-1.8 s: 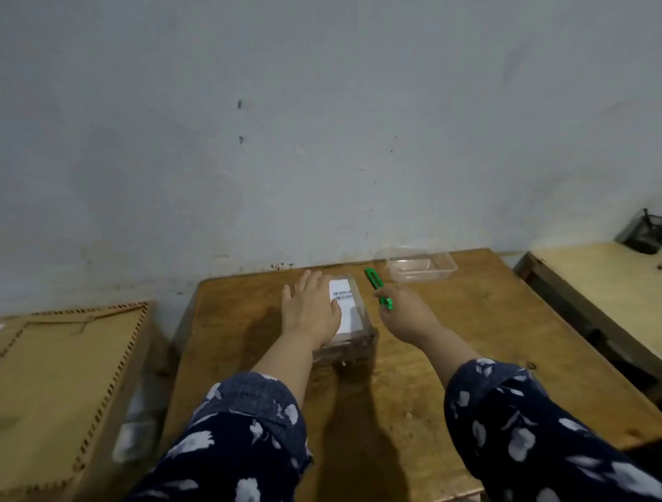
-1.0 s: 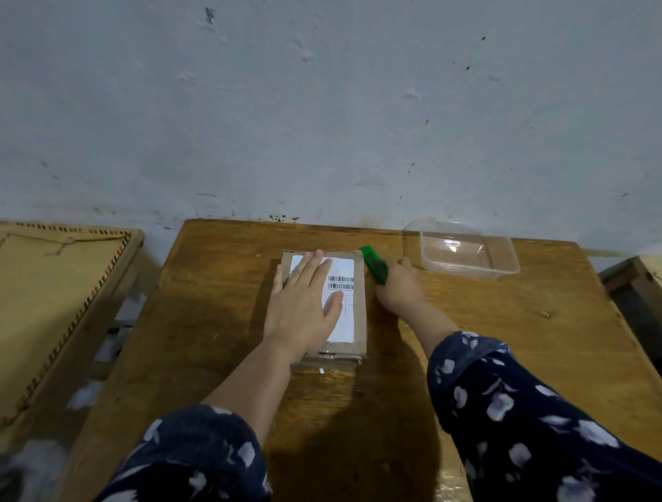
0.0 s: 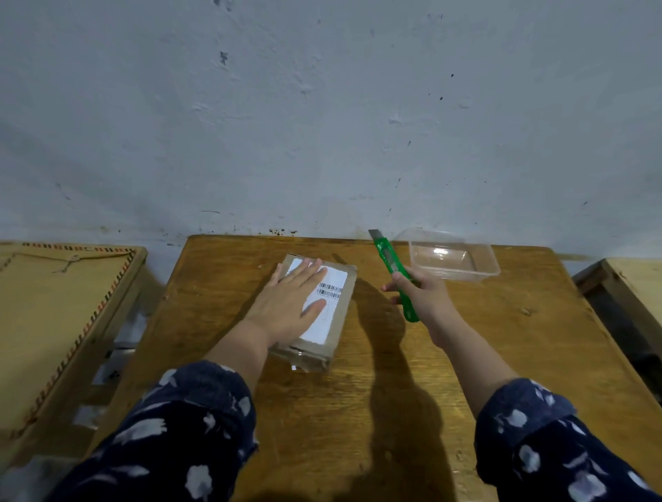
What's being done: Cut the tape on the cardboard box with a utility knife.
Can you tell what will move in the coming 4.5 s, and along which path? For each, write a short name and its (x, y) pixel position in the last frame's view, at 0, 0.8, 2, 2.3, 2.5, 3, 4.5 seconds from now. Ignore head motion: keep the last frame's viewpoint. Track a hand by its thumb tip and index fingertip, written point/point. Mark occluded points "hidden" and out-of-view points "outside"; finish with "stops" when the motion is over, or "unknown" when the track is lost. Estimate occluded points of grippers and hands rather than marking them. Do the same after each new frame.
small cardboard box with white label: (313, 313) (290, 312) (288, 314) (289, 314) stops
green utility knife: (397, 277) (317, 256) (309, 258) (321, 263) (335, 266) (345, 272) (322, 263)
left hand: (325, 294)/(326, 260) (319, 292)/(292, 257) stops
right hand: (395, 274)/(394, 262) (336, 255)/(313, 231) (332, 265)/(306, 234) (344, 267)/(316, 242) (361, 265)/(331, 245) (374, 276)/(341, 251) (344, 264)/(319, 242)

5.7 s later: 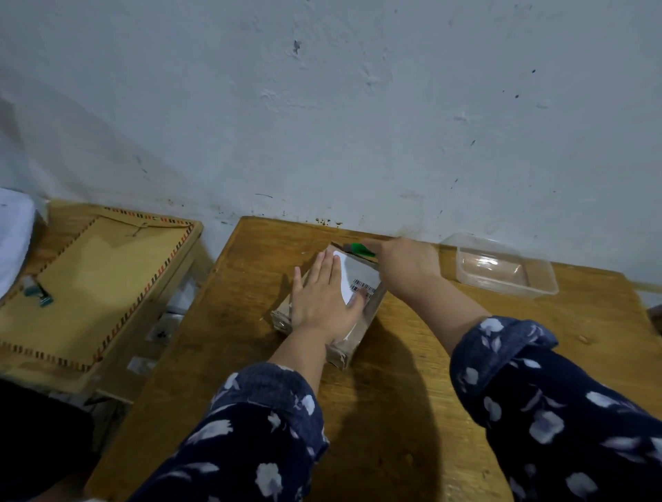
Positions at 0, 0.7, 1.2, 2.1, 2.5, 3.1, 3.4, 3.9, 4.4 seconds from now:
small cardboard box with white label: (331, 303) (333, 302) (336, 304) (340, 304) (340, 304) (359, 283) stops
green utility knife: (365, 252) (425, 288) (418, 338) (403, 333) (398, 349) (431, 382) (436, 366) (363, 312) (348, 311)
left hand: (360, 286)/(335, 250) (370, 289)/(336, 249) (378, 302)/(344, 257) (361, 359)/(361, 280) (357, 361)/(359, 279) (384, 337)/(373, 261) (365, 331)/(357, 259) (339, 319)/(338, 262) (333, 314)/(335, 262)
right hand: (388, 256)/(361, 229) (441, 290)/(426, 268) (414, 341)/(433, 305) (406, 323)/(415, 302) (400, 338)/(406, 315) (429, 360)/(428, 347) (436, 344)/(429, 341) (386, 317)/(370, 289) (367, 317)/(354, 287)

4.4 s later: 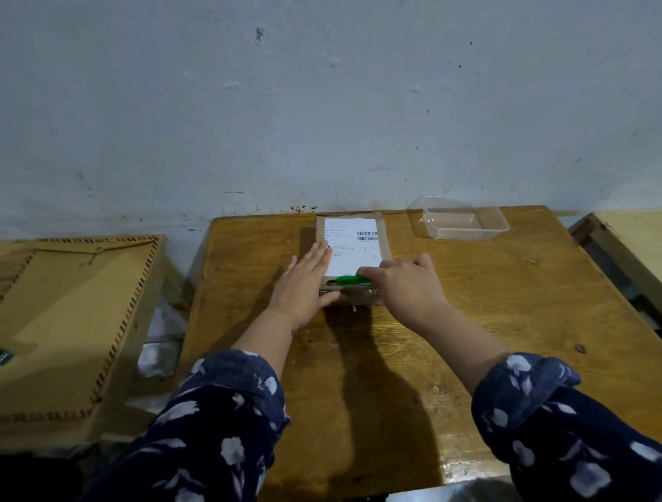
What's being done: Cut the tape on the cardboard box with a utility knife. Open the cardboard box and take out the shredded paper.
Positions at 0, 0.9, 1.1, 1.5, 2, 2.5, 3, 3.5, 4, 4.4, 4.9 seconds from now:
small cardboard box with white label: (353, 258) (353, 259) (354, 259) (355, 259) (354, 257) (354, 257) (343, 264) (334, 284) (332, 297) (329, 279) (327, 268)
green utility knife: (359, 279) (396, 280) (413, 283) (457, 279) (437, 270) (395, 230) (397, 241) stops
left hand: (339, 289)/(329, 241) (345, 288)/(329, 241) (345, 289)/(329, 242) (366, 293)/(335, 241) (388, 258)/(354, 223) (384, 256)/(353, 222) (361, 252)/(337, 221) (339, 284)/(312, 243) (315, 286)/(279, 253) (286, 237)/(260, 197) (273, 216)/(268, 188)
right hand: (376, 281)/(357, 258) (421, 274)/(389, 258) (439, 278)/(408, 261) (463, 287)/(452, 262) (431, 276)/(440, 255) (394, 236)/(403, 229) (376, 236)/(374, 225) (372, 289)/(386, 272) (364, 281)/(389, 257) (385, 217)/(390, 190) (378, 203)/(382, 173)

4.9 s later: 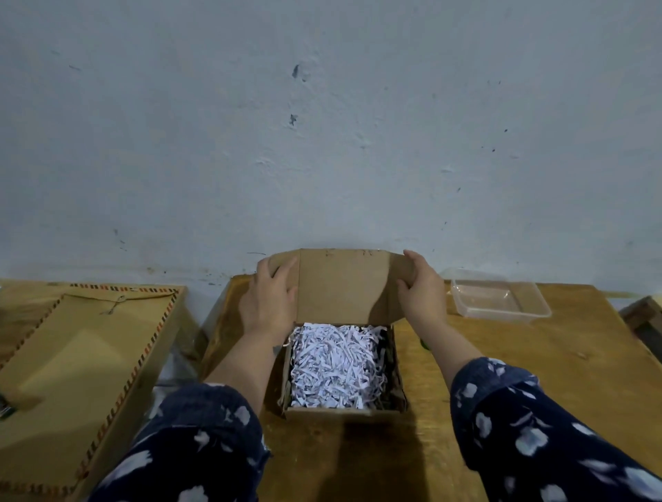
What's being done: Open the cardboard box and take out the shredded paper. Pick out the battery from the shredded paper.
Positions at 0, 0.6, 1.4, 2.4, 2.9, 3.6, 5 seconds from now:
white shredded paper: (339, 365) (339, 365) (339, 365) (338, 337) (470, 365) (511, 434) (487, 435)
left hand: (291, 285)/(289, 256) (330, 336)/(341, 311) (316, 380)/(331, 333) (318, 357)/(335, 302) (441, 365)/(468, 316) (506, 462)/(503, 377) (518, 424)/(490, 389)
right hand: (402, 280)/(408, 249) (363, 332)/(347, 315) (357, 384)/(350, 329) (350, 365)/(348, 297) (466, 389)/(483, 330) (559, 464)/(525, 387) (508, 412)/(495, 401)

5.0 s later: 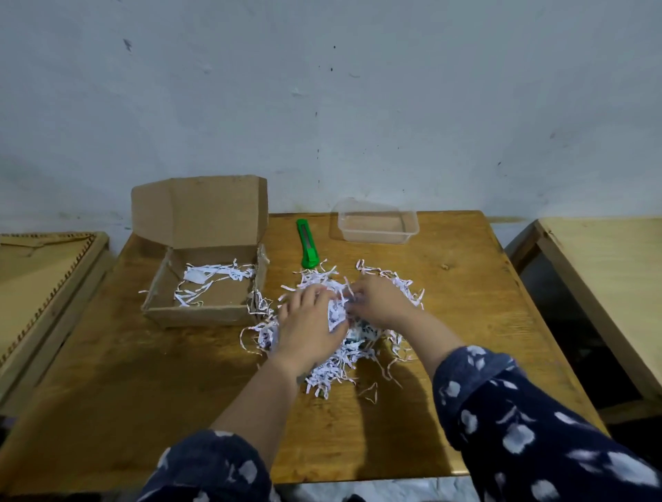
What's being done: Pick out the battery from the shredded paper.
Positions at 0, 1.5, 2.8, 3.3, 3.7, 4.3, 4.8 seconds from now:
white shredded paper: (336, 329) (320, 333) (312, 323) stops
mint green bottle-shaped item on cardboard: hidden (350, 280) (297, 267) (412, 256) (464, 278) (468, 292) (468, 292)
mint green bottle-shaped item on cardboard: hidden (344, 333) (344, 333) (344, 333) (339, 332) (330, 329) (362, 296)
left hand: (349, 313)/(337, 291) (334, 313)/(323, 288) (307, 282)/(298, 267) (368, 293)/(359, 263) (374, 296)/(376, 274) (314, 326)/(310, 294) (321, 328)/(316, 298)
right hand: (348, 307)/(343, 301) (341, 286)/(349, 277) (334, 263)/(327, 250) (400, 256)/(404, 253) (454, 281)/(469, 277) (329, 334)/(327, 322) (349, 305)/(360, 285)

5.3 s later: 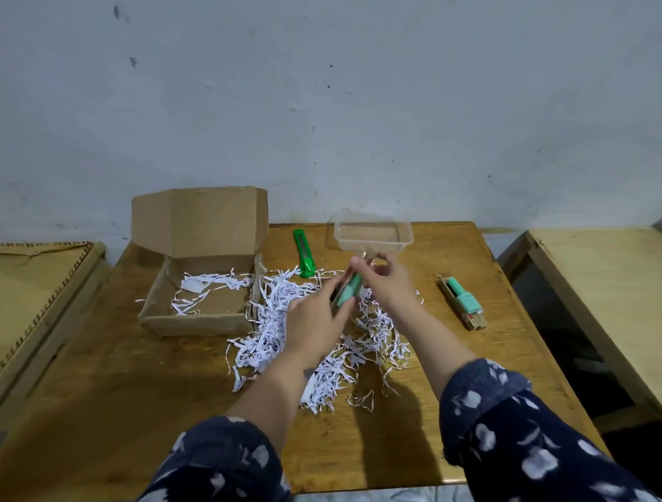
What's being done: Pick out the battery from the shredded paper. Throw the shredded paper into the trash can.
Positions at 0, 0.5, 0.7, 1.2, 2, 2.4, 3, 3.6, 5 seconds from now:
white shredded paper: (310, 336) (310, 336) (310, 336) (310, 336) (314, 343) (302, 345) (322, 283) (557, 318) outside
mint green bottle-shaped item on cardboard: (351, 284) (349, 282) (392, 281) (431, 291) (444, 305) (444, 305) (444, 305) (444, 305) hidden
left hand: (352, 292)/(345, 276) (347, 295)/(341, 283) (376, 303)/(364, 273) (404, 326)/(403, 297) (329, 398)/(304, 322) (319, 378)/(282, 308) (327, 297)/(326, 261) (531, 329)/(542, 279) outside
right hand: (350, 261)/(361, 255) (337, 273)/(356, 268) (383, 273)/(397, 259) (428, 288)/(439, 282) (311, 300)/(304, 290) (305, 337)/(299, 315) (328, 270)/(320, 266) (574, 312)/(563, 299) outside

